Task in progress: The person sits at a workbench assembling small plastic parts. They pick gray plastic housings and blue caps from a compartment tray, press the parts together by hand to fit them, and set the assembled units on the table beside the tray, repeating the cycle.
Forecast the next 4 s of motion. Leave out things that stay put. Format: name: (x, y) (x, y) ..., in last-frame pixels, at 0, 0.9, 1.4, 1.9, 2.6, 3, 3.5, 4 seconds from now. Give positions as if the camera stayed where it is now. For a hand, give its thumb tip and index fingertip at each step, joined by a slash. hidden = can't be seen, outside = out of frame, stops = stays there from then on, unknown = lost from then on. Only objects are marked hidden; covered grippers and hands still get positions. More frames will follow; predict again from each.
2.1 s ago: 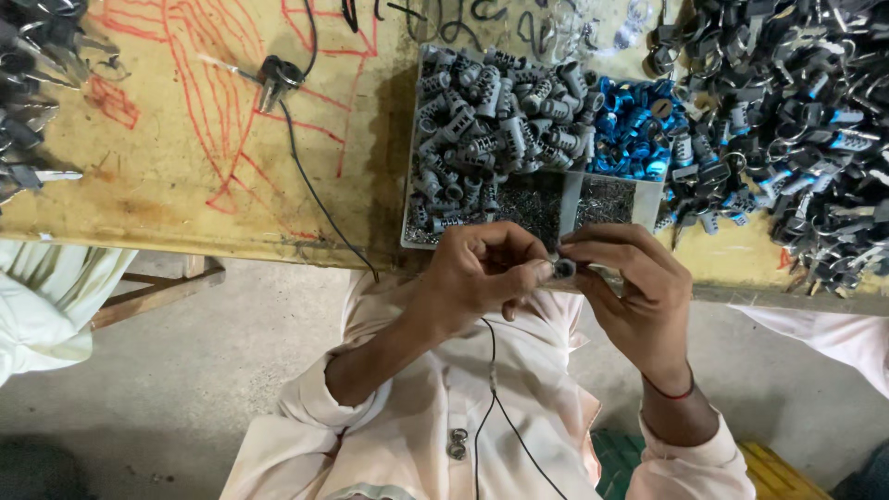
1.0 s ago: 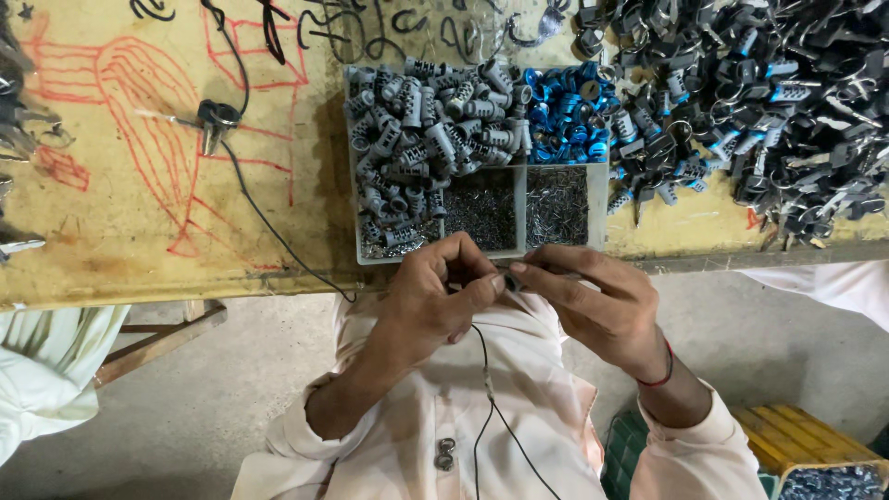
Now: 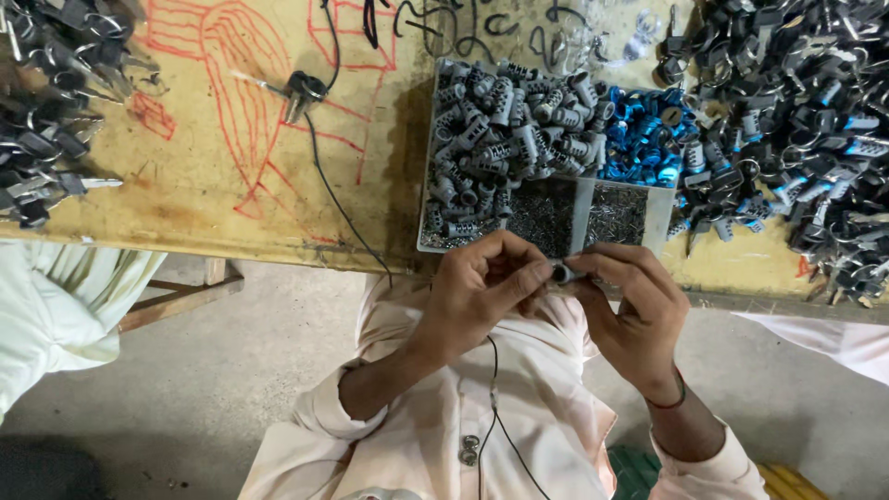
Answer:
gray plastic lock housing: (563, 272) (545, 269) (548, 270) (543, 273) (545, 273) (560, 256) (553, 251) (558, 261)
left hand: (543, 268)/(543, 267) (534, 265)/(522, 269) (531, 266)/(522, 272) (540, 273)/(531, 269) (529, 275)/(546, 262) (537, 272)/(557, 257) (535, 274)/(549, 256) (545, 285)/(545, 270)
right hand: (571, 276)/(577, 255) (556, 274)/(565, 257) (553, 273)/(569, 258) (558, 271)/(568, 263) (620, 126)/(634, 119) (618, 136)/(628, 120) (627, 127)/(633, 123) (583, 272)/(578, 254)

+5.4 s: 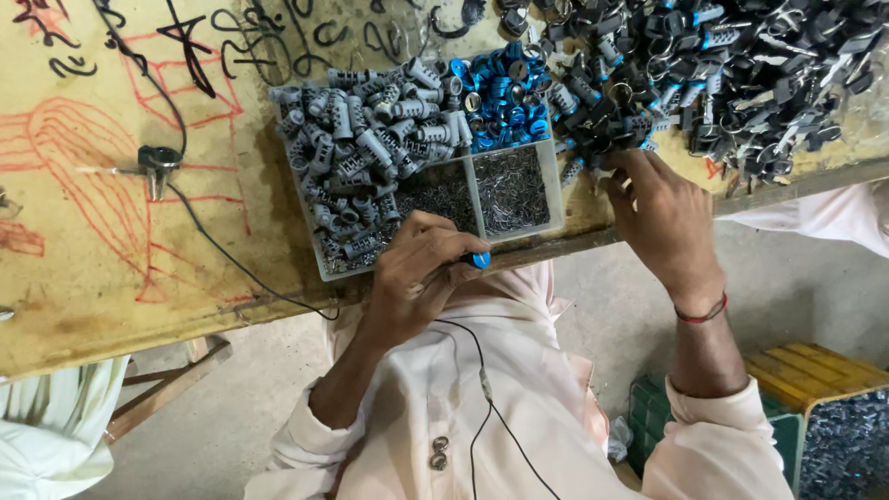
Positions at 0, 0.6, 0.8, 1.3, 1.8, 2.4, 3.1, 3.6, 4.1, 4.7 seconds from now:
gray plastic lock housing: (465, 258) (467, 257) (466, 256) (472, 249) (527, 261) hidden hidden hidden hidden hidden
blue lock cap: (481, 260) (482, 260) (482, 259) (486, 251) (546, 266) hidden hidden hidden hidden hidden
bunch of assembled lock cylinders with keys: (632, 100) (693, 102) (743, 112) (815, 106) (769, 229) (674, 298) (761, 171) hidden hidden hidden
left hand: (478, 267)/(479, 246) (479, 267)/(480, 245) (478, 268)/(480, 243) (472, 257)/(484, 233) (532, 275)/(549, 246) (576, 315)/(608, 284) (471, 237)/(488, 216) (483, 245)/(490, 225) (483, 256)/(493, 237) (399, 263)/(401, 245)
right hand: (611, 177)/(607, 158) (736, 104)/(773, 90) (810, 113)/(851, 90) (826, 194)/(867, 162) (787, 264)/(804, 217) (645, 307)/(603, 246) (776, 258)/(846, 189) outside outside (487, 228)/(483, 216)

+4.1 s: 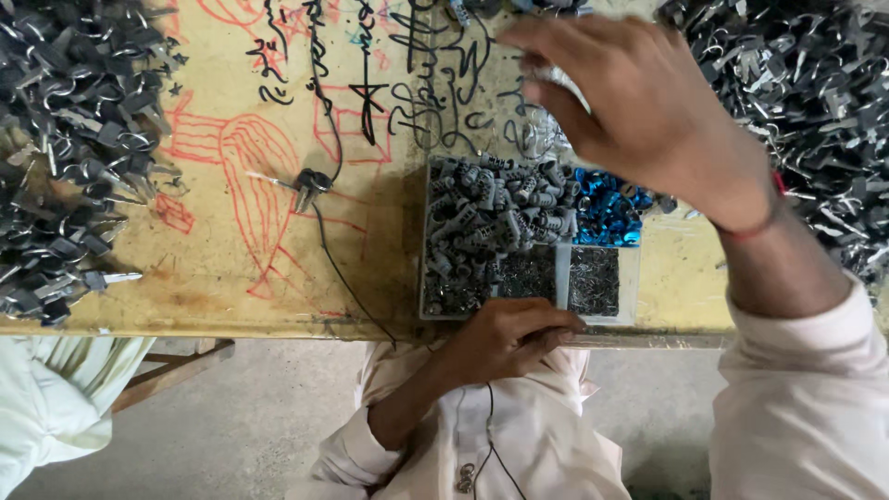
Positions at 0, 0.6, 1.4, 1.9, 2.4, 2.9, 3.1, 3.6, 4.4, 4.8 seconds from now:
left hand: (566, 340)/(580, 326) (485, 325)/(492, 310) (465, 312)/(470, 304) (471, 320)/(500, 285) (465, 313)/(470, 305) (476, 315)/(493, 298) (479, 315)/(481, 303) (473, 309)/(475, 292) (541, 323)/(551, 311) (542, 323)/(543, 309)
right hand: (517, 79)/(501, 31) (567, 314)/(566, 303) (541, 303)/(546, 291) (542, 300)/(544, 290) (547, 299)/(546, 290) (548, 301)/(550, 289) (547, 298)/(550, 288) (549, 298)/(549, 287) (555, 316)/(552, 311) (561, 313)/(560, 296)

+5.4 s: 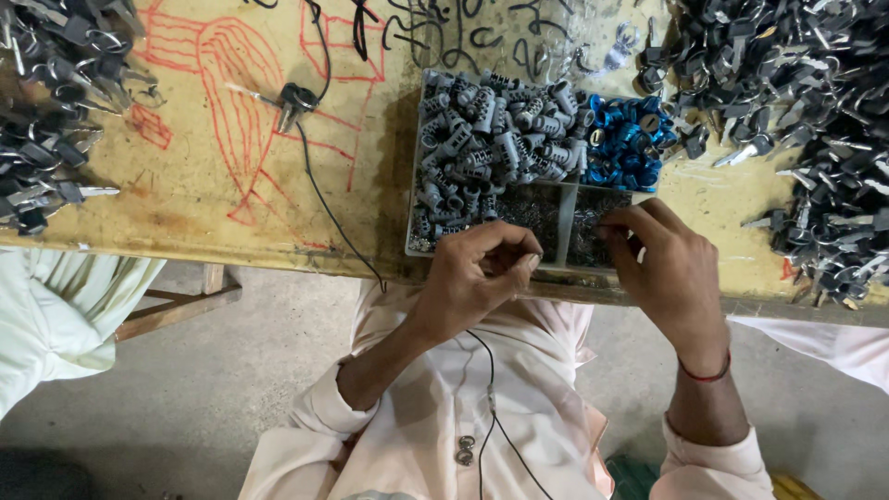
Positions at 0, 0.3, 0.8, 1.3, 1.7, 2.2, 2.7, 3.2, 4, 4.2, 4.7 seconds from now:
gray plastic lock housing: hidden hidden hidden hidden hidden hidden (558, 281) (540, 277) (544, 281) (548, 285) (557, 279)
left hand: (533, 262)/(532, 252) (549, 267)/(554, 262) (538, 274)/(546, 266) (523, 276)/(535, 272) (527, 280)/(535, 275) (527, 282)/(534, 277) (524, 289)/(531, 288) (525, 284)/(523, 279) (537, 294)/(541, 273) (541, 293)/(551, 278) (529, 304)/(548, 284)
right hand: (610, 240)/(608, 233) (559, 291)/(569, 277) (558, 282)/(573, 270) (594, 232)/(598, 217) (568, 170)/(572, 151) (568, 189)/(569, 165) (553, 290)/(558, 262) (562, 290)/(548, 266) (599, 141)/(609, 142) (601, 139)/(613, 141) (582, 285)/(575, 270)

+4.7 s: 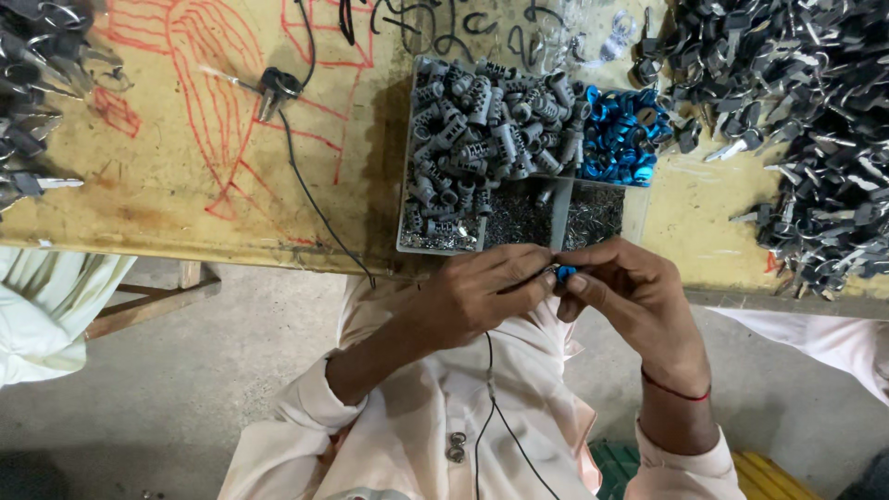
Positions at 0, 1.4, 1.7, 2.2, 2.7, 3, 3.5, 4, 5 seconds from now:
gray plastic lock housing: (550, 275) (522, 279) (573, 248) (669, 189) stops
blue lock cap: (565, 275) (535, 280) (584, 252) (675, 201) stops
pair of black-headed keys: hidden (597, 294) (629, 265) (680, 218) (687, 224) stops
left hand: (524, 302)/(544, 281) (543, 287)/(555, 261) (545, 318)/(543, 299) (448, 237)/(451, 226) (439, 254)/(454, 240) (438, 256)/(448, 244) (456, 260)/(457, 244) (460, 246)/(458, 237) (530, 254)/(536, 238)
right hand: (577, 282)/(570, 266) (586, 289)/(605, 270) (572, 318)/(540, 270) (671, 228)/(693, 198) (535, 242)/(537, 229) (530, 243)/(536, 226) (531, 241)/(539, 228) (538, 235)/(543, 223) (561, 243)/(549, 248)

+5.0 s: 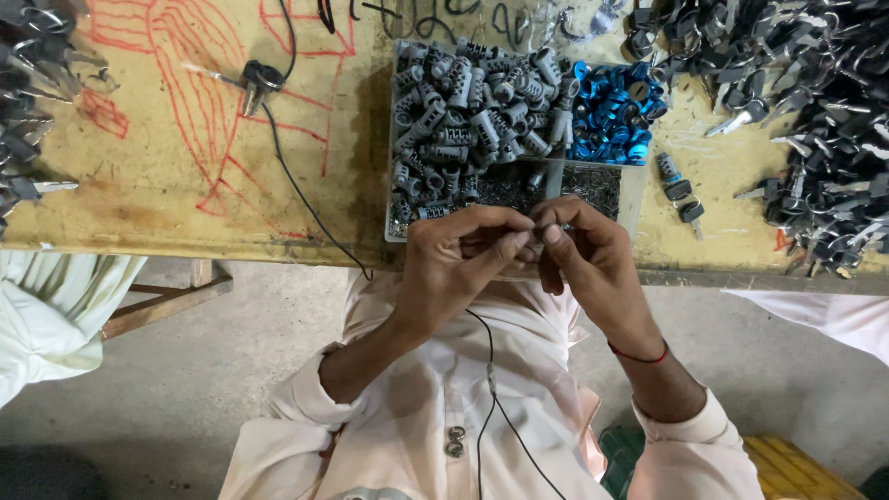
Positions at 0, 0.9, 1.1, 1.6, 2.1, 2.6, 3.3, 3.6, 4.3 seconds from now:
left hand: (518, 238)/(525, 222) (518, 224)/(524, 207) (518, 225)/(523, 208) (521, 237)/(524, 226) (529, 245)/(530, 236) (530, 238)/(542, 233) (527, 250)/(535, 240) (528, 258)/(537, 251) (505, 260)/(513, 256)
right hand: (552, 226)/(540, 231) (546, 216)/(526, 222) (542, 218)/(524, 224) (564, 223)/(565, 208) (599, 207)/(604, 196) (560, 241)/(568, 237) (556, 246)/(558, 246) (547, 256)/(555, 250) (547, 203)/(544, 180)

